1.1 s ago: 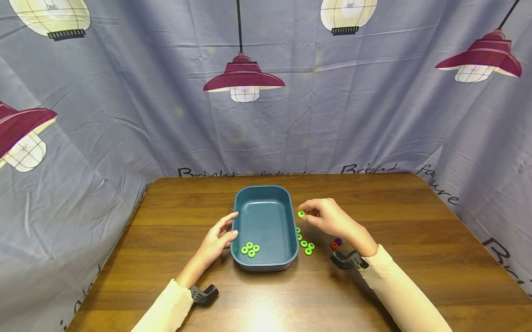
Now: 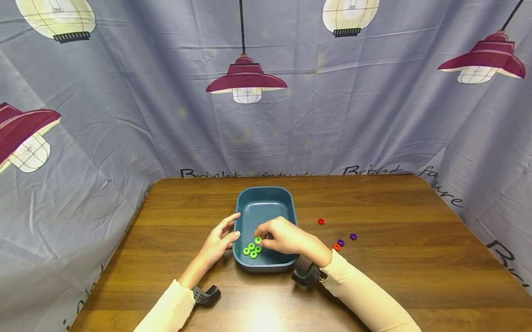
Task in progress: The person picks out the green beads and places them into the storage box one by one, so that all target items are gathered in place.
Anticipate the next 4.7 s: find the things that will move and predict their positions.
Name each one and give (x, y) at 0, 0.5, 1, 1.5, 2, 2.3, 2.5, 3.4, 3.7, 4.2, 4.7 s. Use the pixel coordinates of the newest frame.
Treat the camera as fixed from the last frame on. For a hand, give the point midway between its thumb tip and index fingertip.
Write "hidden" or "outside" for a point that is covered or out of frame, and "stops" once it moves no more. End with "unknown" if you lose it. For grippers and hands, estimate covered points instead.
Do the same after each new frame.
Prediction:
green ring bead: (258, 240) (258, 254) stops
right hand: (262, 242) (263, 257) (266, 258) (267, 257) (268, 255) (267, 253) (264, 249) (312, 230) (318, 242) (318, 248) (318, 249)

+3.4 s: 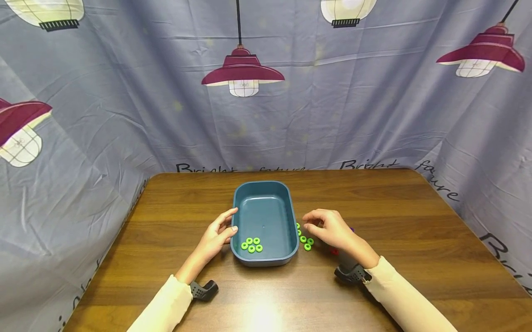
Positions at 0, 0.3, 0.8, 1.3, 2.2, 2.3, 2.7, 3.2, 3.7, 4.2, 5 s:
green ring bead: (310, 242) (310, 242) (309, 241) (309, 240) (302, 221) (298, 217) (275, 217) (259, 228) (260, 236) (262, 238) (264, 244)
right hand: (309, 225) (316, 237) (315, 243) (315, 244) (308, 223) (303, 219) (280, 219) (263, 232) (265, 239) (267, 241) (269, 246)

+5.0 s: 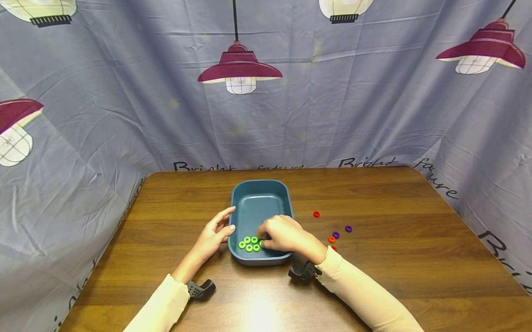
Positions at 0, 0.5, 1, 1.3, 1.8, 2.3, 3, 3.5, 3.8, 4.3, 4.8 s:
green ring bead: (295, 225) (295, 225) (295, 225) (295, 225) (295, 225) (296, 225) (296, 226) (297, 226) (297, 226) (297, 224) (300, 212)
right hand: (267, 245) (268, 246) (268, 222) (289, 209) (301, 219) (300, 224) (302, 226) (302, 227) (302, 227) (302, 226) (304, 213)

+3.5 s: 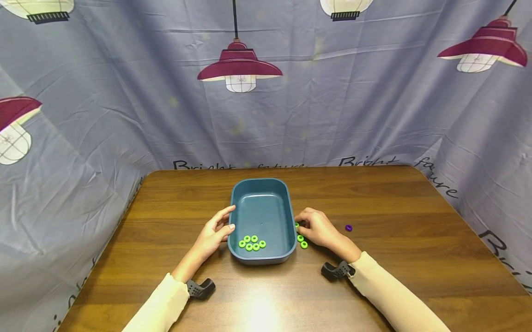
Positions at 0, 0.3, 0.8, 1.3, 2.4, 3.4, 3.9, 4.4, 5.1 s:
green ring bead: (297, 225) (297, 225) (297, 223) (300, 212) (262, 213) (254, 222) (255, 228) (256, 229) (258, 233)
right hand: (302, 226) (302, 226) (302, 225) (304, 212) (265, 215) (256, 224) (258, 231) (258, 231) (263, 236)

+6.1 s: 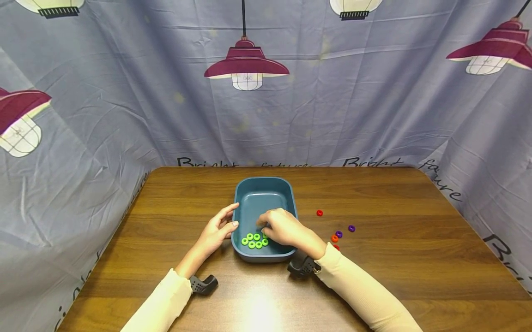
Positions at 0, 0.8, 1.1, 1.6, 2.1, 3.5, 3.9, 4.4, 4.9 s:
green ring bead: hidden hidden hidden hidden hidden (300, 206) (285, 204) (263, 216) (256, 223)
right hand: (265, 228) (303, 207) (318, 216) (305, 229) (301, 231) (303, 208) (289, 205) (266, 218) (260, 225)

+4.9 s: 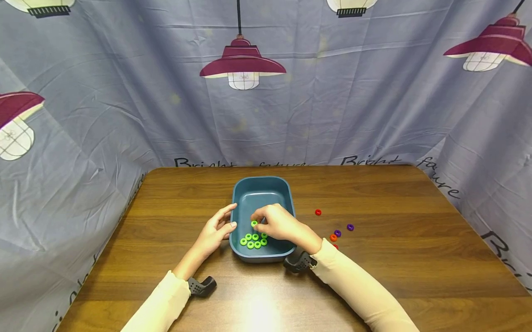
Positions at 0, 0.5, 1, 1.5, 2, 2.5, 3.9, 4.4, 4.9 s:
right hand: (258, 226) (260, 227) (262, 231) (263, 233) (263, 234) (259, 229) (303, 212) (307, 227) (306, 231)

